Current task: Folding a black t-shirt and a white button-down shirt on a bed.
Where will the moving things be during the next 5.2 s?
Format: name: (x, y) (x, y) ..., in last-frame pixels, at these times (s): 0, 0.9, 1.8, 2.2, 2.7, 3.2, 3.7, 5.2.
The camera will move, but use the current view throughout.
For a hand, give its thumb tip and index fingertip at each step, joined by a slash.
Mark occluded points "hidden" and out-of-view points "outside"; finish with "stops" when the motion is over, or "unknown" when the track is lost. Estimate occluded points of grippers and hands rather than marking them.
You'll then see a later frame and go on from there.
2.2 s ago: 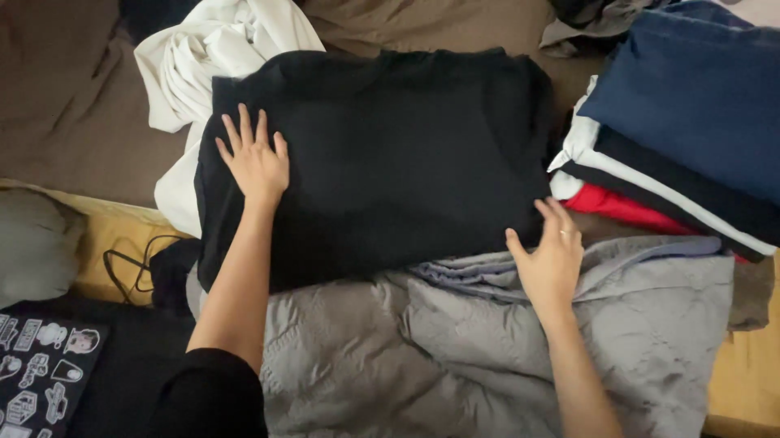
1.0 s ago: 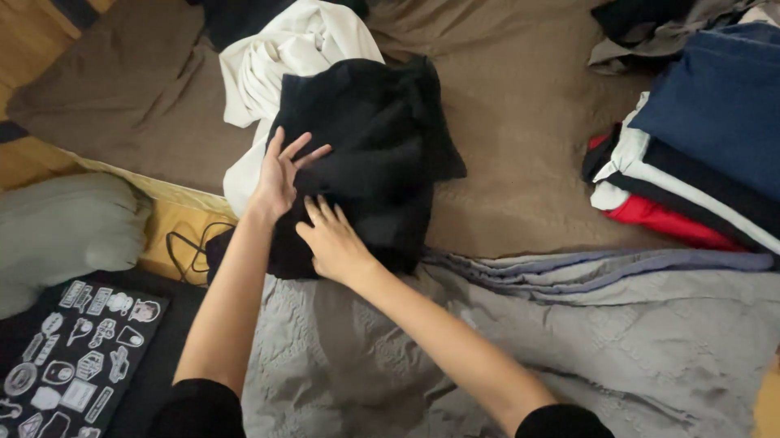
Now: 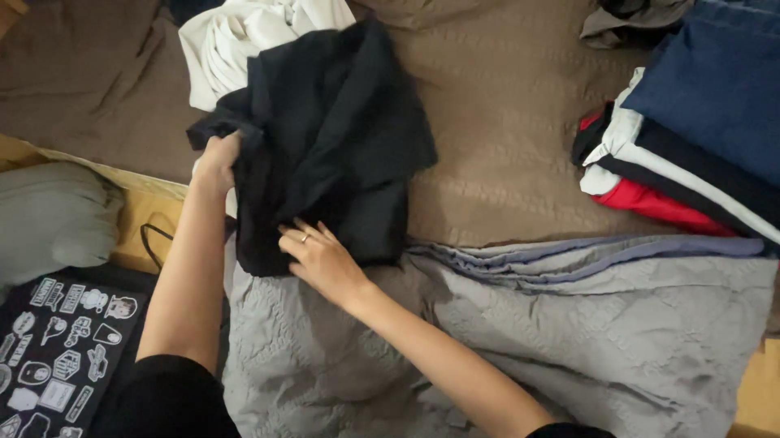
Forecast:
black t-shirt: (327, 148) (328, 148) (334, 139) (329, 149) (326, 149) (318, 151) (318, 159) (544, 26)
left hand: (238, 119)/(245, 123) (248, 105)/(252, 113) (286, 85)/(274, 73) (335, 110)/(320, 78) (290, 88)/(282, 82) (311, 125)/(299, 88) (262, 161)/(253, 130) outside
right hand: (294, 265)/(290, 246) (294, 272)/(288, 245) (296, 269)/(292, 245) (292, 282)/(285, 256) (293, 280)/(288, 257) (301, 264)/(299, 243) (401, 278)/(391, 253) outside

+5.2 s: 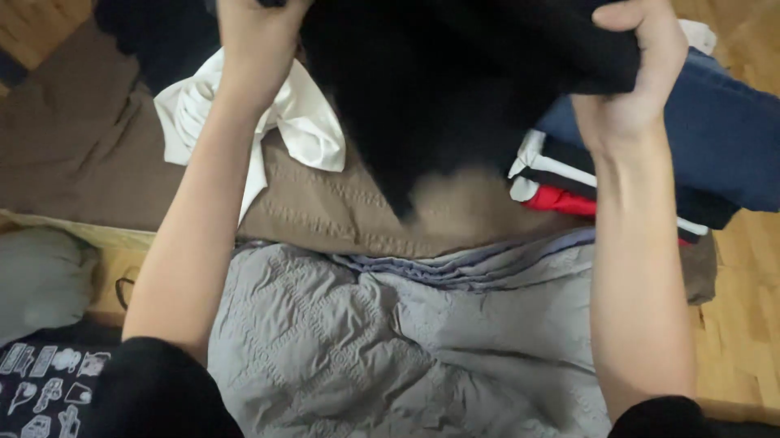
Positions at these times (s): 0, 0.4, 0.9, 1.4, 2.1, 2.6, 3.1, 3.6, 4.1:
black t-shirt: (445, 67) (428, 169) (433, 180) (424, 176) (441, 195) (427, 158) (432, 171) (426, 169) (429, 176)
left hand: outside/(300, 3) (344, 236)/(364, 216) (407, 178)/(424, 166) (364, 195)/(399, 174) (379, 244)/(383, 221) (390, 134)/(371, 127) (400, 108)/(390, 75) (384, 152)/(379, 131) (374, 176)/(367, 154)
right hand: (615, 27)/(599, 34) (499, 226)/(493, 231) (478, 262)/(481, 254) (474, 263)/(474, 280) (528, 257)/(507, 272) (472, 139)/(472, 130) (470, 162)/(487, 142) (472, 161)/(495, 143) (461, 173)/(501, 166)

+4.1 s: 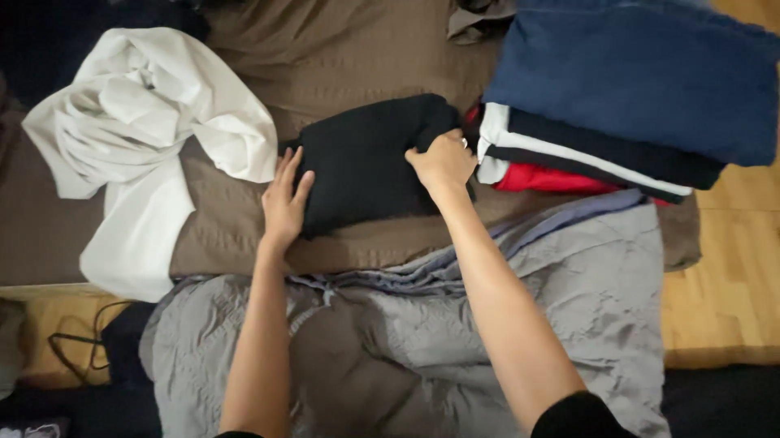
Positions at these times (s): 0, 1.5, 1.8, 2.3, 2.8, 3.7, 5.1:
black t-shirt: (375, 162) (634, 13) (592, 59) (602, 50) (598, 54) (585, 82) (590, 85)
left hand: (310, 174)/(299, 149) outside (556, 28)/(532, 26) (561, 21)/outside outside (611, 14)/(595, 4) (617, 18)/(599, 6)

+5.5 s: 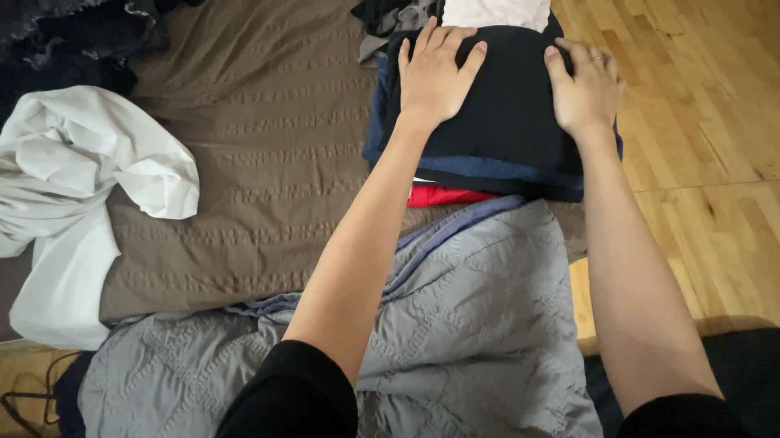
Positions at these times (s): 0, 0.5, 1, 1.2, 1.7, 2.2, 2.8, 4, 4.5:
black t-shirt: (502, 97) (498, 78) (472, 63) stops
white button-down shirt: (79, 183) (79, 183) (79, 183) (79, 183) (51, 187) (60, 190) (92, 189) (210, 239) (210, 252)
left hand: (482, 48)/(471, 28) (426, 123)/(415, 76) (232, 209)/(196, 172) (209, 212)/(152, 174) (250, 194)/(249, 201) (274, 240)/(284, 231) (186, 186)/(185, 186) (191, 304)/(185, 283) (245, 350)/(234, 324)
right hand: (549, 52)/(559, 42) (535, 53)/(571, 13) (326, 160)/(319, 154) (314, 207)/(308, 194) (319, 211)/(314, 193) (327, 208)/(312, 180) (330, 198)/(318, 184) (350, 181)/(354, 175) (360, 198)/(361, 190)

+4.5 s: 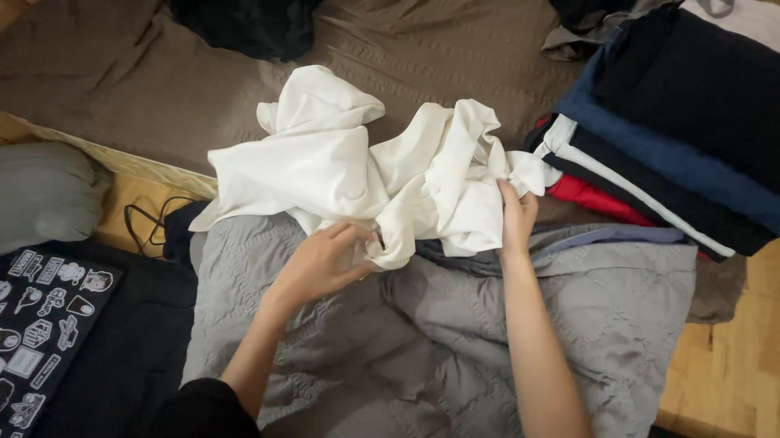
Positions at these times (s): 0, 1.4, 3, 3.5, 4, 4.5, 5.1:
white button-down shirt: (372, 173) (359, 215) (356, 13) (377, 180) (376, 201) (376, 208) (383, 210)
left hand: (372, 269)/(372, 243) (324, 281)/(317, 237) outside (251, 335)/(258, 319) (231, 337)/(259, 309) (269, 264)/(232, 249) (241, 232)/(241, 223)
right hand: (501, 184)/(501, 178) (521, 136)/(520, 141) unknown

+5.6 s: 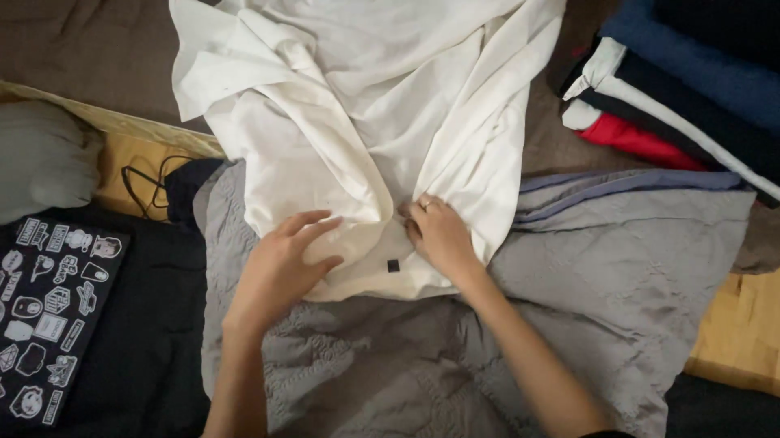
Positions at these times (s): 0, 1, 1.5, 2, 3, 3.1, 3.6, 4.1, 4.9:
white button-down shirt: (372, 134) (368, 147) (365, 144) (367, 150) (365, 145) (367, 143) (366, 144) stops
left hand: (340, 259)/(343, 222) (342, 231)/(337, 228) (304, 204)/(317, 209) (350, 221)/(361, 217) (388, 218)/(385, 219) (389, 207)/(387, 208) (362, 186)/(363, 187) (405, 201)/(404, 192) (399, 213)/(398, 210)
right hand: (409, 224)/(406, 209) (419, 212)/(421, 204) (448, 236)/(467, 220) (414, 280)/(415, 256) (408, 208)/(412, 206) (405, 208)/(411, 206) (412, 209)/(413, 222) (412, 215)/(407, 222) (411, 215)/(407, 226)

